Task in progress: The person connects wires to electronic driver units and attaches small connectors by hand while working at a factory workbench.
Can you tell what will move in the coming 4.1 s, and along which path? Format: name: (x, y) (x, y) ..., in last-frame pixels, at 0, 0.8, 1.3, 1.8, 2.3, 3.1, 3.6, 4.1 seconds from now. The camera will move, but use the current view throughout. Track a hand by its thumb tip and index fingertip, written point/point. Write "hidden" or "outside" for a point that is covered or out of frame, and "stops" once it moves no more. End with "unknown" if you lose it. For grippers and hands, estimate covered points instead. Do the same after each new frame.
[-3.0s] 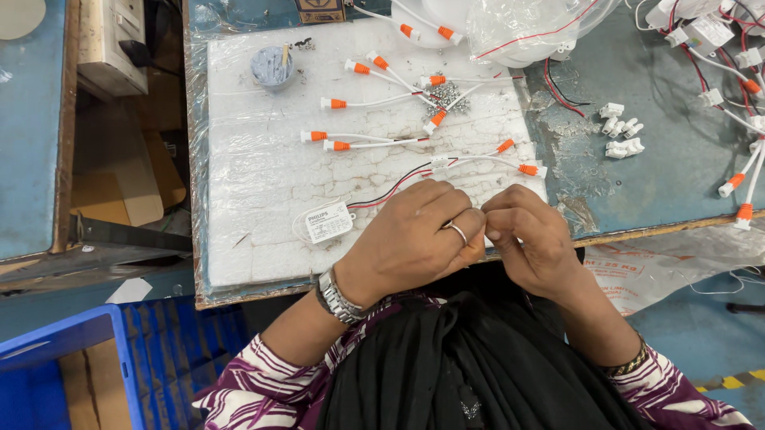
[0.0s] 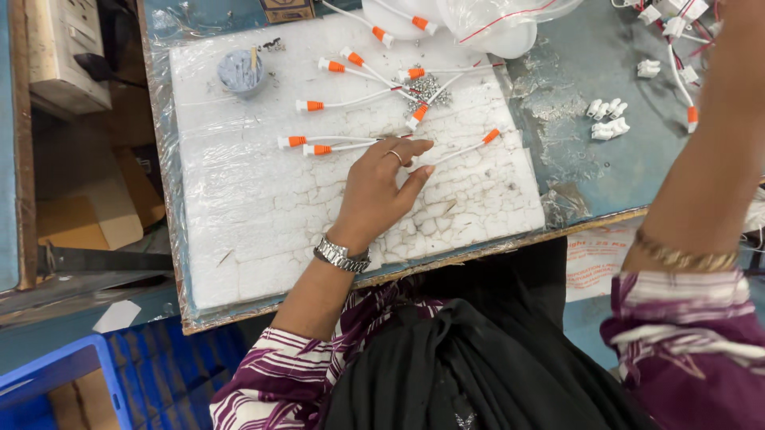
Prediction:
white LED driver with red and black wires: hidden (380, 206) (392, 228) (339, 225) (324, 228) stops
left hand: (431, 171)/(429, 144) (354, 204)/(353, 175) (404, 247)/(395, 217) (316, 205)/(283, 186) (436, 211)/(438, 196) (433, 196)/(431, 193) stops

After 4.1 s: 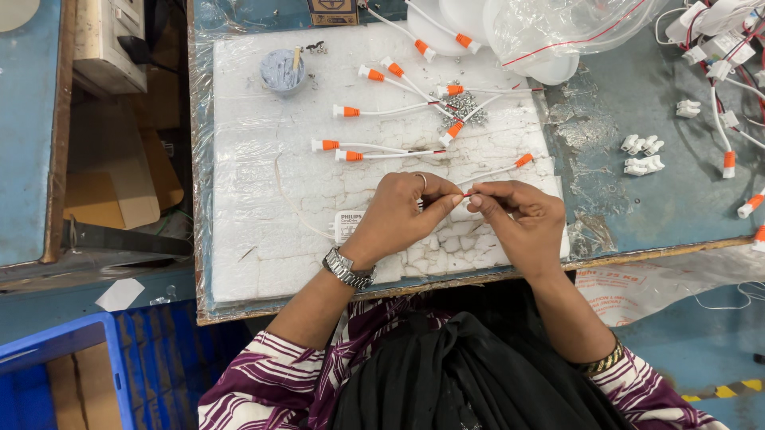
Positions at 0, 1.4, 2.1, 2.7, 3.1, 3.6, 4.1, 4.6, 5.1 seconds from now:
right hand: (477, 199)/(478, 186) (480, 196)/(477, 186) (478, 195)/(478, 195) (488, 186)/(476, 190) (477, 188)/(472, 196) (475, 187)/(468, 194) (471, 194)/(467, 187) (473, 196)/(475, 189) (527, 174)/(541, 151)

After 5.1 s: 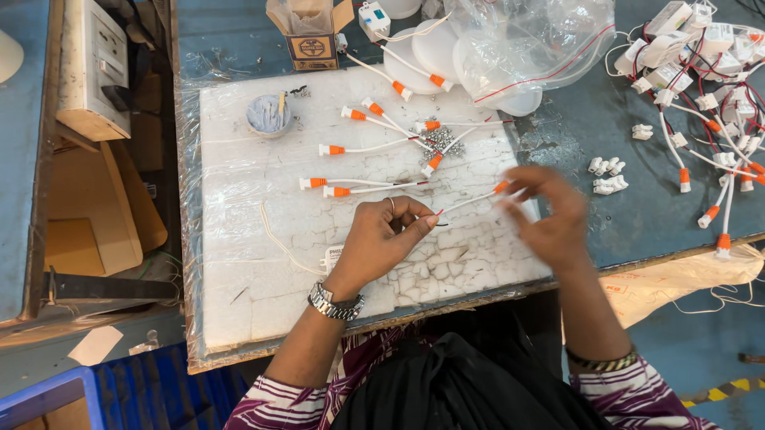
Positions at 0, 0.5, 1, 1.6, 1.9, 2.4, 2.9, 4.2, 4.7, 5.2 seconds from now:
white LED driver with red and black wires: (335, 258) (335, 258) (335, 258) (335, 258) (335, 258) (335, 258) (354, 263) hidden (333, 265) (333, 265)
left hand: (434, 222)/(430, 221) (428, 226)/(425, 225) (428, 223)/(426, 222) (428, 222)/(424, 222) (426, 223)/(425, 222) (372, 203)/(379, 161) (373, 266)/(371, 234) (380, 270)/(379, 214) (439, 237)/(432, 228) (435, 229)/(431, 224)
right hand: (502, 201)/(513, 180) (655, 154)/(659, 147) (591, 169)/(594, 149) (468, 223)/(466, 200) (456, 226)/(451, 206) (471, 211)/(471, 185) (452, 211)/(441, 214) (439, 245)/(440, 243) (448, 235)/(448, 233) (449, 226)/(453, 226)

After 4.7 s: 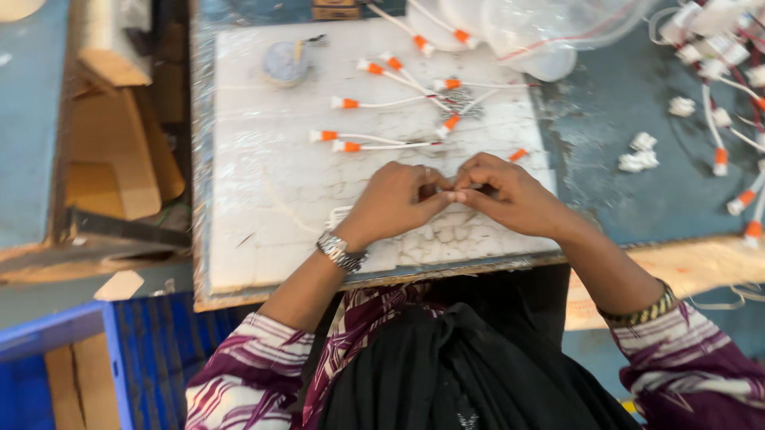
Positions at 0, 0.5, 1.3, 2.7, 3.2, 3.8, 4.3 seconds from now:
small white push connector: hidden hidden hidden (477, 171) (466, 183) stops
left hand: (450, 200)/(445, 191) (447, 191)/(444, 186) (443, 186)/(439, 184) (438, 182)/(435, 185) (441, 188)/(437, 189) (438, 183)/(435, 174) (440, 185)/(433, 187)
right hand: (460, 199)/(461, 198) (462, 189)/(467, 190) (453, 186)/(458, 185) (473, 184)/(470, 159) (464, 195)/(464, 165) (460, 191)/(462, 173) (470, 183)/(466, 171)

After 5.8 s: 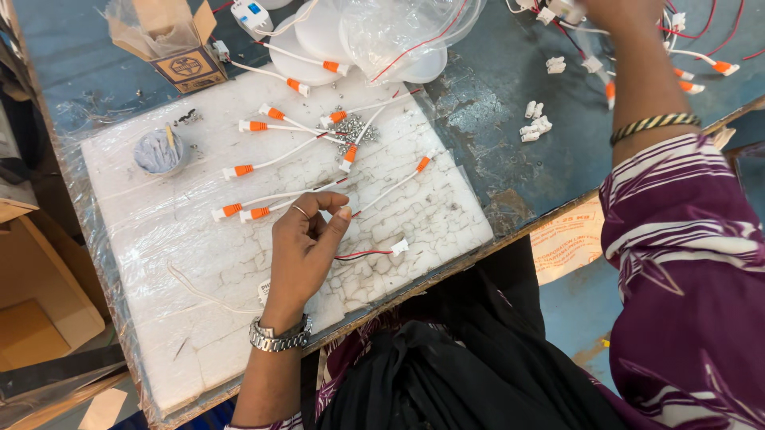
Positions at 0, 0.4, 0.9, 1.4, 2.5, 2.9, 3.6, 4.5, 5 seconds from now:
small white push connector: (399, 247) (399, 247) (399, 247) (399, 247) (399, 247) (399, 247) (397, 257) (318, 194) (323, 214)
white LED driver with connector and orange-plug lead: hidden hidden (376, 257) (308, 304) (308, 299) (329, 125) (422, 123) stops
short white cable with orange plug: (394, 188) (394, 188) (394, 188) (394, 188) (394, 188) (394, 188) (394, 188) (341, 238) (356, 237)
left hand: (347, 213)/(344, 204) (353, 218)/(346, 201) (393, 292)/(386, 224) (333, 330)/(322, 267) (315, 319)/(323, 273) (312, 149)/(296, 109) (398, 272)/(388, 256) (326, 208)/(322, 196) (330, 220)/(333, 200)
right hand: outside (619, 25)/(590, 53) (534, 82)/(506, 110) (460, 197)/(431, 179) (467, 207)/(452, 205) (462, 49)/(451, 38) (469, 102)/(481, 98) (363, 221)/(358, 212) (382, 212)/(385, 202)

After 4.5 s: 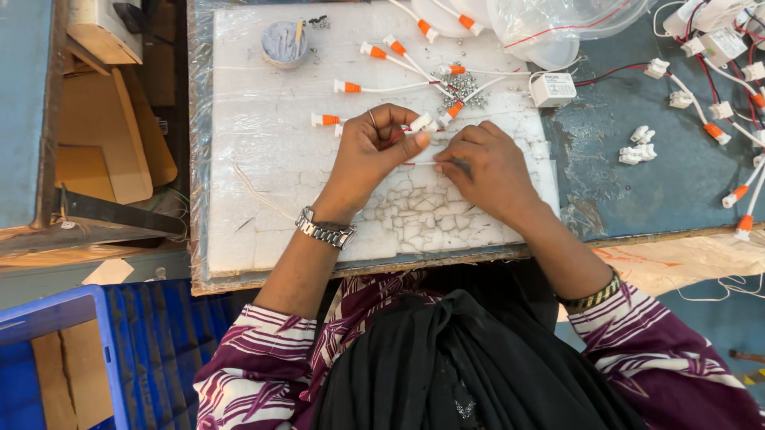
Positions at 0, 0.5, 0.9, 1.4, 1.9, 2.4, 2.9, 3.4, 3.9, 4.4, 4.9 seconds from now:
small white push connector: (421, 123) (416, 138) (426, 143) (434, 143) (440, 150) (433, 135) (426, 135) (420, 160) (411, 174) (414, 176) (418, 169)
short white cable with orange plug: (448, 162) (481, 158) (480, 158) (483, 155) (488, 152) (489, 156) (501, 161) (500, 179) (491, 186) stops
left hand: (425, 139)/(422, 127) (422, 153)/(430, 136) (414, 163)/(435, 130) (416, 167)/(436, 125) (419, 171)/(440, 141) (431, 165)/(436, 136) (432, 156)/(434, 139) (446, 194)/(447, 175) (447, 195)/(451, 185) (445, 199)/(449, 188) (439, 191)/(443, 177)
right hand: (443, 170)/(442, 159) (475, 162)/(481, 154) (471, 162)/(478, 152) (472, 157)/(476, 145) (479, 154)/(483, 144) (482, 162)/(483, 148) (493, 164)/(492, 150) (485, 186)/(481, 173) (479, 194)/(474, 181) stops

